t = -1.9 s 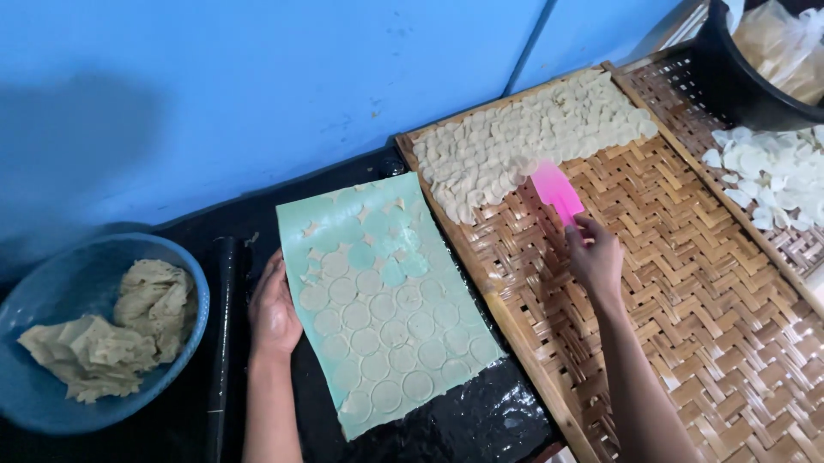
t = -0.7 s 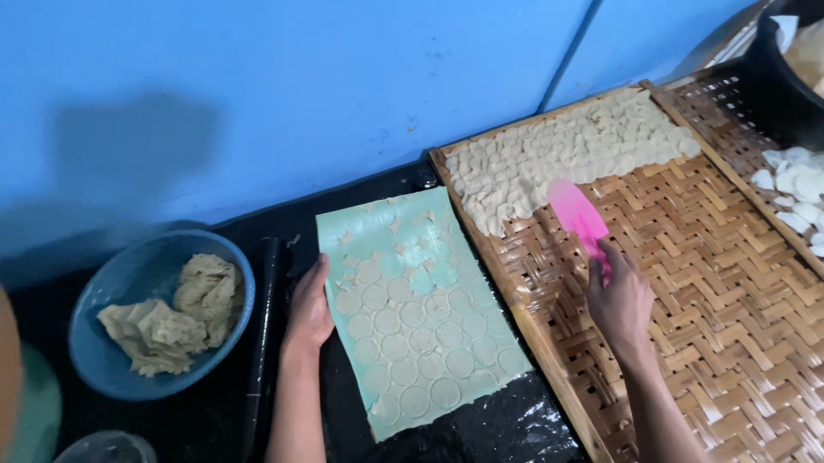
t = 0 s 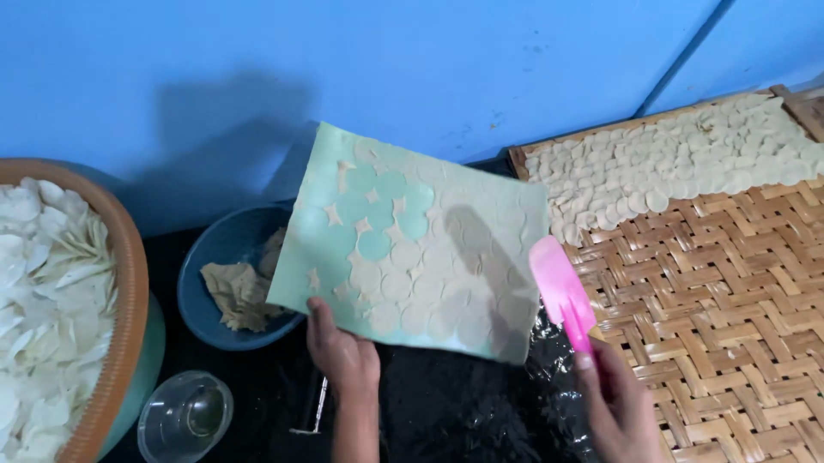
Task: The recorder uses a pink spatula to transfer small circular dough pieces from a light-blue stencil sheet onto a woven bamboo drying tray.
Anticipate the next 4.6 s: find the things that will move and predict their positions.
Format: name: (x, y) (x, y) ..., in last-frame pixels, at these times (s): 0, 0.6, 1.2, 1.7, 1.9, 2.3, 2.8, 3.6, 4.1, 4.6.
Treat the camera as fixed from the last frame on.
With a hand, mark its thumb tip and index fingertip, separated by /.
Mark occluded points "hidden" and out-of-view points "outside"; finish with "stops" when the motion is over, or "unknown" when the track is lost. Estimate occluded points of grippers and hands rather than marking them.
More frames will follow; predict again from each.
pink spatula: (564, 293) (528, 293) (515, 297) (518, 291) (565, 276) (701, 234) (715, 234) (529, 283) (522, 286) (518, 291)
light blue-green stencil sheet: (412, 247) (420, 318) (420, 325) (420, 328) (420, 328) (424, 331) (421, 333) (433, 339) stops
small round dough piece: hidden (473, 267) (473, 267) (486, 262) (530, 241) (658, 195) (662, 197) hidden hidden hidden
left hand: (312, 301)/(317, 278) (311, 329)/(324, 316) (315, 331)/(327, 318) (315, 332)/(326, 319) (316, 331)/(328, 317) (348, 367)/(340, 366) (342, 370)/(336, 375) (329, 339)/(340, 326) stops
right hand: (582, 359)/(576, 345) (550, 341)/(555, 315) (538, 342)/(541, 322) (549, 340)/(537, 327) (590, 326)/(581, 313) (702, 275)/(713, 268) (723, 268)/(732, 261) (556, 336)/(558, 310) (548, 334)/(548, 311) (546, 337)/(548, 316)

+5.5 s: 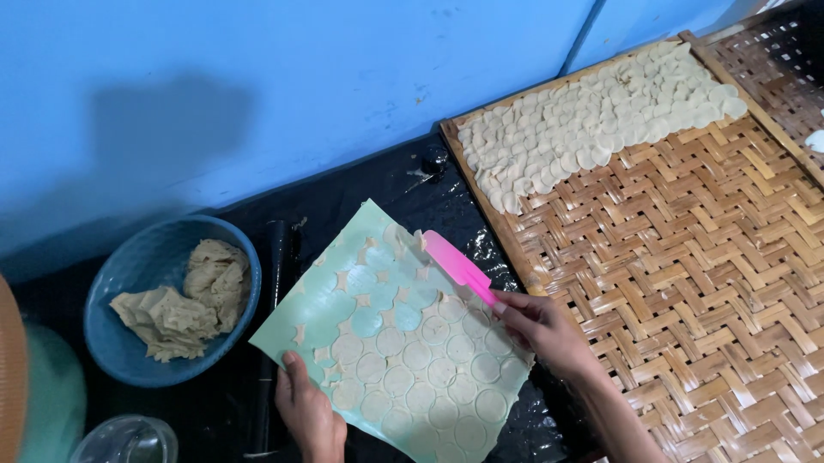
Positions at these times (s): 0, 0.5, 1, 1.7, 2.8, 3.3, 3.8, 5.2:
pink spatula: (460, 268) (570, 216) (645, 182) (648, 202) (669, 291) (631, 258) (498, 287) (476, 276)
light blue-green stencil sheet: (394, 338) (393, 337) (394, 336) (397, 331) (532, 224) (510, 266) (498, 287) (504, 292)
small round dough piece: (418, 243) (541, 184) (612, 152) hidden hidden hidden hidden hidden
left hand: (287, 354)/(298, 338) (292, 351)/(299, 335) (291, 354)/(294, 343) (286, 355)/(296, 337) (446, 340)/(445, 308) (433, 279)/(443, 252) (433, 288)/(438, 253) (438, 290)/(439, 254)
right hand: (500, 311)/(488, 298) (594, 262)/(588, 251) (658, 219)/(659, 211) (632, 246)/(655, 239) (557, 330)/(559, 344) (608, 318)/(607, 303) (535, 342)/(537, 313) (511, 320)/(506, 300)

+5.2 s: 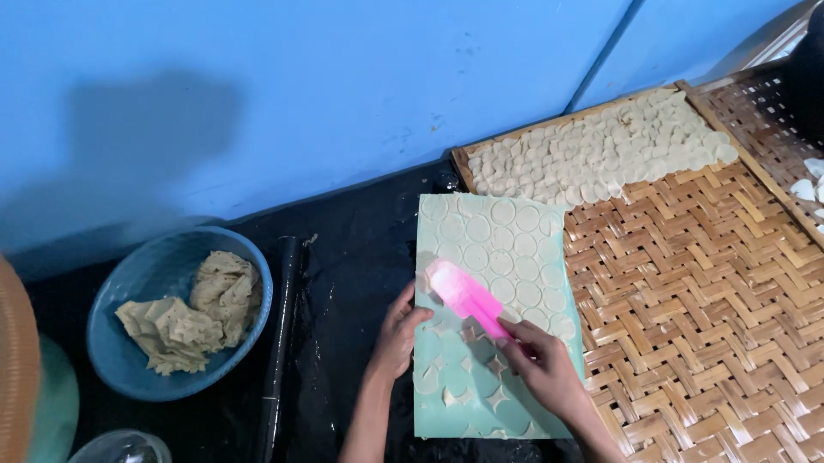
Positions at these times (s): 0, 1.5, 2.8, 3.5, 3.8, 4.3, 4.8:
pink spatula: (469, 298) (669, 210) (524, 305) (588, 276) (690, 227) (636, 203) (668, 196)
light blue-green stencil sheet: (496, 315) (496, 319) (502, 312) (494, 320) (511, 307) stops
small round dough piece: (435, 271) (635, 188) hidden hidden hidden hidden hidden
small round dough piece: (487, 276) (487, 276) (488, 284) (561, 242) (672, 195) (615, 178) (639, 177)
left hand: (431, 311)/(433, 275) (431, 312)/(435, 281) (437, 309)/(441, 274) (432, 310)/(439, 274) (450, 298)/(454, 263) stops
right hand: (502, 343)/(497, 323) (672, 246)/(682, 236) (556, 349)/(554, 329) (610, 327)/(605, 314) (691, 262)/(697, 255) (650, 231)/(649, 226) (680, 230)/(686, 216)

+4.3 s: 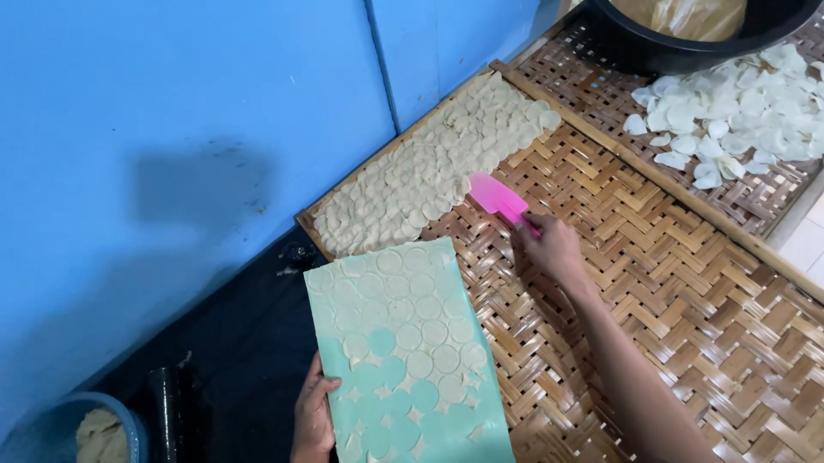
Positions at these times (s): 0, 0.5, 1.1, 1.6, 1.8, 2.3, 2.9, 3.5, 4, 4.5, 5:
pink spatula: (500, 199) (512, 193) (402, 319) (378, 350) (372, 362) (372, 357) (502, 234) (520, 206) (475, 242) (391, 378) (388, 374)
light blue-green stencil sheet: (404, 354) (402, 359) (397, 354) (389, 379) (386, 394) (391, 399) (398, 390) (403, 387) (401, 394) (387, 398) (387, 399)
small round dough piece: (349, 319) (349, 319) (349, 319) (349, 319) (349, 319) (338, 334) (468, 204) (483, 190) hidden hidden hidden
small round dough piece: (355, 346) (355, 346) (355, 346) (355, 346) (355, 346) (355, 346) (355, 346) (355, 346) (355, 346) (355, 346) (343, 372)
left hand: (334, 380)/(335, 341) (332, 376)/(334, 336) (329, 371)/(330, 323) (318, 393)/(317, 336) (318, 407)/(316, 350) (318, 413)/(316, 355) (323, 404)/(323, 351) (326, 403)/(326, 352) (323, 407)/(322, 352) (315, 415)/(315, 355) (316, 415)/(316, 355)
right hand: (520, 225)/(523, 217) (533, 227)/(538, 208) (434, 363)/(437, 339) (402, 397)/(408, 368) (403, 406)/(408, 378) (404, 401)/(409, 373) (515, 277)/(526, 261) (535, 238)/(540, 227) (500, 294)/(503, 270) (433, 427)/(429, 394) (428, 416)/(424, 387)

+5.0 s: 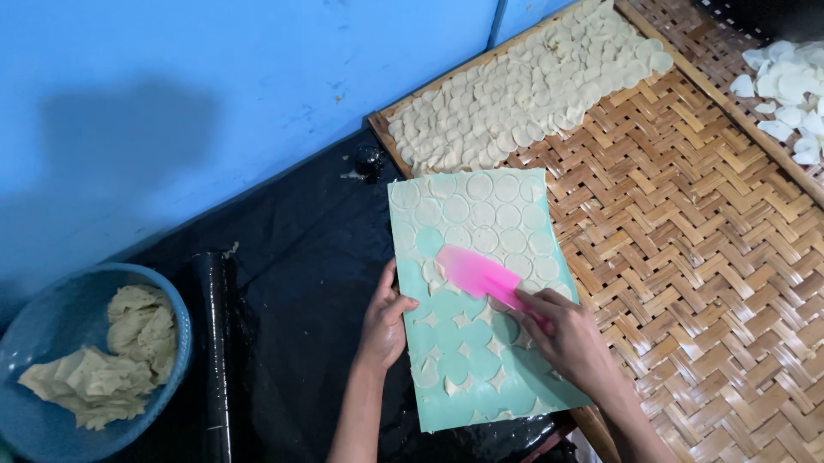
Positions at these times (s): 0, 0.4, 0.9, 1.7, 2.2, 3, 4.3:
pink spatula: (483, 277) (478, 277) (526, 234) (620, 139) (622, 126) (467, 237) (454, 237)
small round dough piece: (434, 271) (432, 271) (483, 212) (592, 116) (590, 112) hidden hidden
right hand: (523, 315)/(518, 291) (523, 313)/(515, 294) (554, 284)/(550, 267) (624, 169)/(631, 161) (643, 169)/(642, 142) (499, 280)/(498, 256) (482, 281)/(488, 259)

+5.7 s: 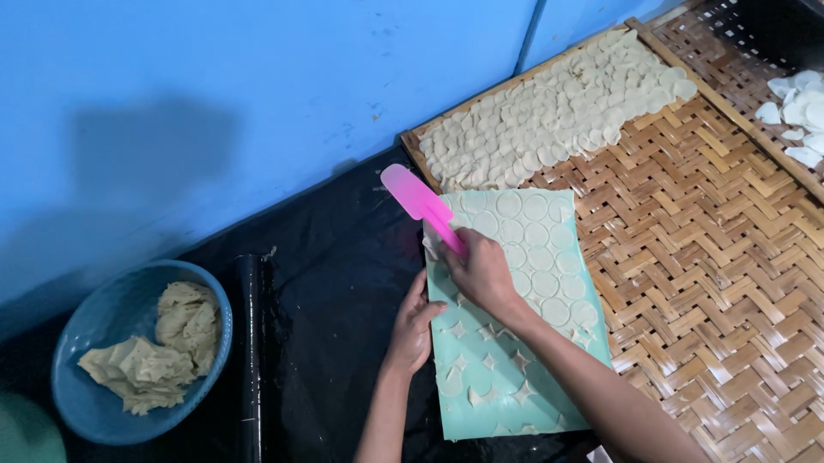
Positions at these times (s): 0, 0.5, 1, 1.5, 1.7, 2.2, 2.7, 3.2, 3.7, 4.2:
pink spatula: (421, 201) (420, 202) (464, 170) (583, 138) (604, 96) (607, 96) (577, 162) (543, 264) (532, 267) (522, 270)
small round dough piece: (433, 247) (435, 247) (466, 222) (597, 171) (614, 133) (612, 129) hidden hidden hidden hidden
right hand: (442, 250)/(453, 245) (439, 250)/(451, 244) (479, 223)/(483, 219) (606, 172)/(612, 161) (617, 135)/(620, 126) (628, 132)/(627, 120) (610, 194)/(608, 207) (571, 305)/(576, 291) (563, 305)/(565, 290) (558, 308)/(555, 293)

